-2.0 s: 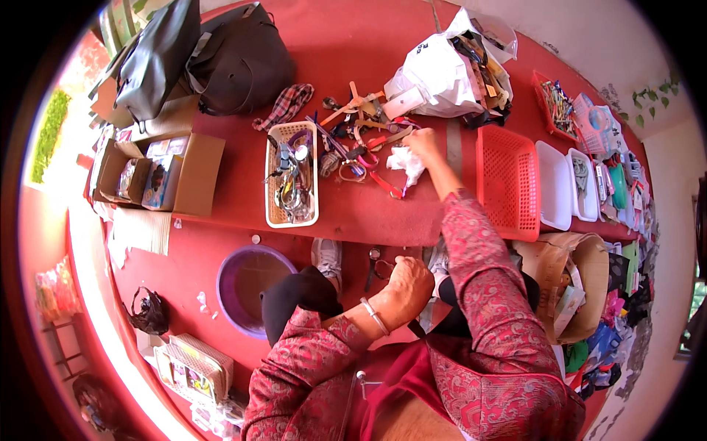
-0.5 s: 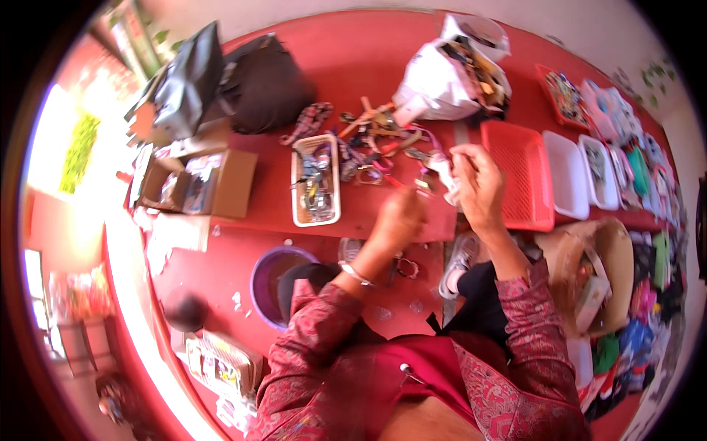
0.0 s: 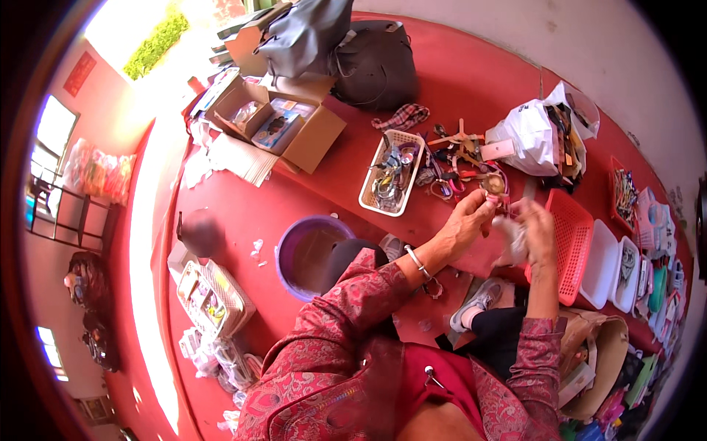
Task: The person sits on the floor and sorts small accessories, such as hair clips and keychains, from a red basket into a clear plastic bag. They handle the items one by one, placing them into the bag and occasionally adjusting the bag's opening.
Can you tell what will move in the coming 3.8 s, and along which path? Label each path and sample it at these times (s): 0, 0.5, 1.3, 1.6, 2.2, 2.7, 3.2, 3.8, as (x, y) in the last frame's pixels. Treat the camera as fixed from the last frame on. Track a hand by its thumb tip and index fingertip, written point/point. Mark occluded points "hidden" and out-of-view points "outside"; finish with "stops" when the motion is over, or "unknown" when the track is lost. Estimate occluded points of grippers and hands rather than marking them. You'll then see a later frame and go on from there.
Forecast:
pink-strapped wristwatch: (494, 186) (495, 190) (495, 210) (491, 205) (484, 193) (478, 184) (491, 195) hidden
white wipe cloth: (510, 238) (481, 243) (522, 220) (506, 212) (487, 206) (491, 255) hidden hidden
left hand: (492, 200)/(501, 207) (486, 211)/(491, 192) (499, 219)/(497, 217) (502, 212)/(503, 219) (486, 196)/(492, 203) (466, 184)/(486, 187) (481, 200)/(487, 197) (495, 238)/(503, 238)
right hand: (521, 201)/(514, 209) (485, 214)/(485, 224) (537, 195)/(531, 195) (515, 195)/(511, 191) (484, 207)/(480, 195) (482, 213)/(479, 228) (476, 232)/(485, 231) (490, 207)/(493, 205)

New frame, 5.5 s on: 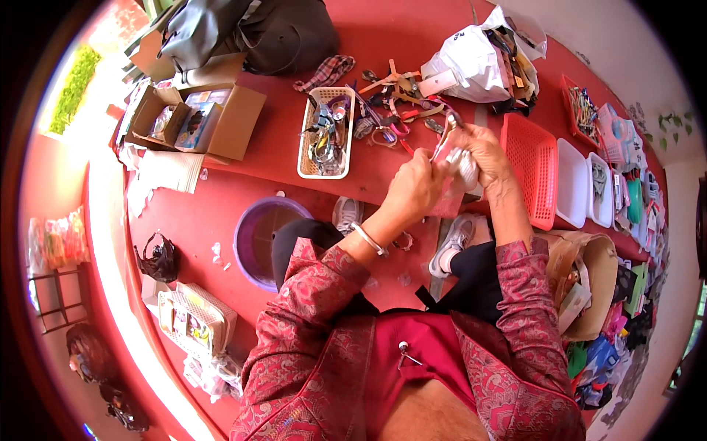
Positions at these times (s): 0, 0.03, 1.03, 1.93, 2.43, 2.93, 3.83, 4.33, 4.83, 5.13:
pink-strapped wristwatch: (447, 132) (450, 131) (323, 134) stops
white wipe cloth: (464, 168) (463, 164) (341, 160) (429, 167) (429, 141) (456, 145) (498, 152) (476, 154) (441, 146) (479, 146)
left hand: (443, 164)/(436, 169) (442, 169)/(428, 168) (414, 268)/(415, 259) (429, 165)/(450, 169) (412, 147)/(419, 143) (466, 155)/(472, 160) (478, 170)/(478, 147) (471, 154)/(474, 152) (449, 149)/(454, 155) (460, 157)/(457, 144)
right hand: (455, 129)/(452, 130) (457, 125)/(455, 127) (331, 127)/(345, 137) (443, 182)/(448, 160) (430, 161)/(420, 158) (487, 143)/(491, 138) (527, 129)/(516, 123) (505, 132)/(506, 127) (457, 147)/(444, 144) (509, 138)/(498, 140)

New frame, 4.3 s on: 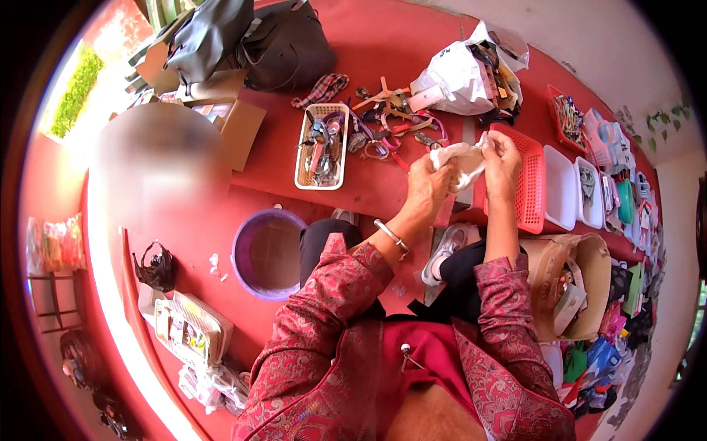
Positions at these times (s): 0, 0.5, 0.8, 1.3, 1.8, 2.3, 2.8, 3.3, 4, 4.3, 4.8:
white wipe cloth: (462, 161) (427, 155) (458, 151) (522, 189) (476, 184) (485, 177) (475, 186) stops
translucent plastic bag: (467, 252) (467, 252) (467, 252) (467, 252) (467, 252) (467, 252) (467, 252) (467, 252) (476, 264) (480, 269) (552, 235)
left hand: (455, 159)/(458, 158) (435, 157)/(440, 161) (445, 162)/(442, 151) (436, 168)/(437, 164) (446, 191)/(449, 189) (451, 196)/(454, 195) (432, 191)/(433, 189) (427, 197)/(428, 195) (433, 197)/(434, 195) (438, 198)/(438, 198) (456, 190)/(459, 200)
right hand: (488, 139)/(489, 134) (442, 153)/(431, 152) (490, 142)/(480, 146) (545, 182)/(537, 180) (491, 185)/(492, 188) (492, 177)/(490, 177) (499, 264)/(497, 263) (474, 274)/(475, 273) (493, 283)/(490, 284) (502, 281)/(499, 282) (562, 234)/(555, 217)

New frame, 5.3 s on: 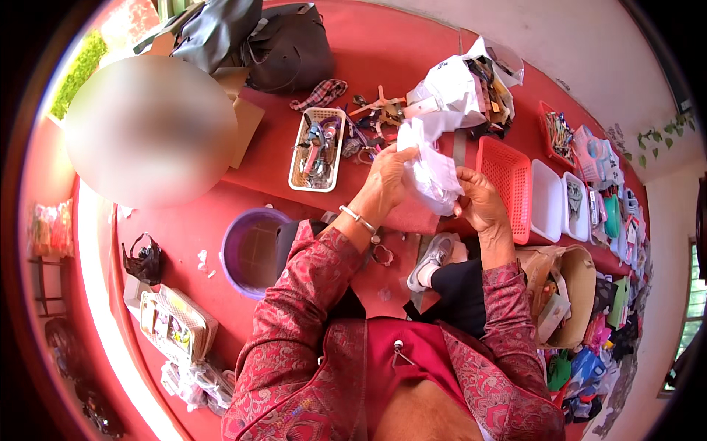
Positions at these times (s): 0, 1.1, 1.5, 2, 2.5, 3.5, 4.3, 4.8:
translucent plastic bag: (429, 163) (446, 178) (436, 184) (428, 163) (416, 161) (415, 204) (412, 177) (398, 149)
left hand: (418, 148)/(424, 143) (425, 173)/(421, 148) (408, 149)/(407, 136) (390, 133)/(394, 127) (371, 124)/(380, 119) (418, 159)/(424, 165) (394, 149)/(398, 141) (383, 128)/(390, 121)
right hand: (455, 178)/(448, 178) (473, 162)/(464, 156) (472, 163)/(461, 153) (498, 146)/(479, 139) (479, 150)/(477, 146) (440, 174)/(431, 164) (466, 148)/(470, 141) (507, 166)/(505, 163)

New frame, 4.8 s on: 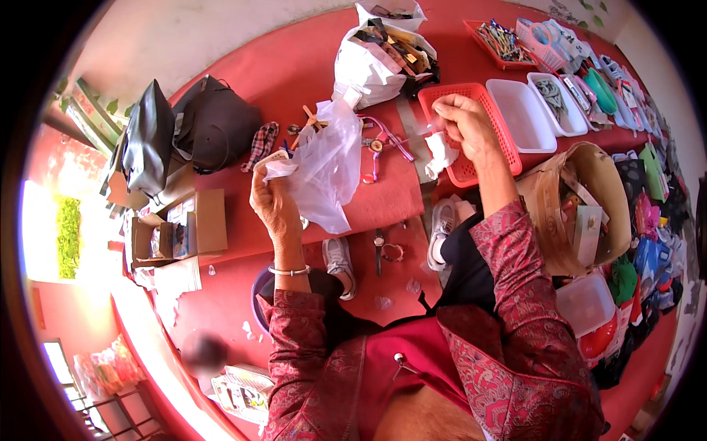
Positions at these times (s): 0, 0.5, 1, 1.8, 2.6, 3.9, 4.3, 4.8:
translucent plastic bag: (326, 165) (335, 177) (355, 196) (345, 157) (339, 159) (338, 166) (344, 170) (372, 162)
left hand: (282, 170)/(284, 159) (318, 182)/(325, 176) (325, 181)/(331, 170) (362, 181)/(339, 162) (331, 175)/(323, 163) (346, 176)/(344, 172) (325, 182)/(324, 173) (335, 183)/(330, 166)
right hand: (432, 116)/(430, 113) (383, 157)/(375, 143) (371, 165)/(372, 158) (353, 161)/(364, 163) (423, 166)/(410, 165) (358, 160)/(358, 162) (407, 108)/(402, 119) (404, 118)/(401, 109)

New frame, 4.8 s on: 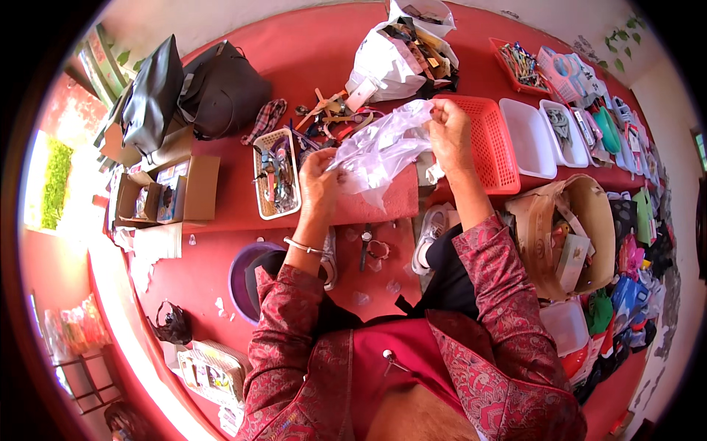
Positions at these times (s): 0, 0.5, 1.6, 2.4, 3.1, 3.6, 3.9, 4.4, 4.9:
translucent plastic bag: (381, 154) (379, 175) (349, 166) (346, 187) (363, 143) (337, 170) (332, 187) (332, 155) (341, 182)
left hand: (340, 169)/(337, 152) (340, 161)/(336, 150) (305, 144)/(304, 159) (296, 152)/(305, 170) (306, 170)/(302, 180) (290, 150)/(304, 156) (293, 150)/(306, 151) (279, 156)/(295, 145) (307, 146)/(326, 145)
right hand: (421, 118)/(420, 109) (431, 125)/(427, 126) (382, 172)/(385, 159) (377, 194)/(371, 179) (391, 107)/(393, 109) (332, 155)/(336, 173) (339, 178)/(344, 175) (337, 214)/(335, 208) (354, 159)/(349, 143)

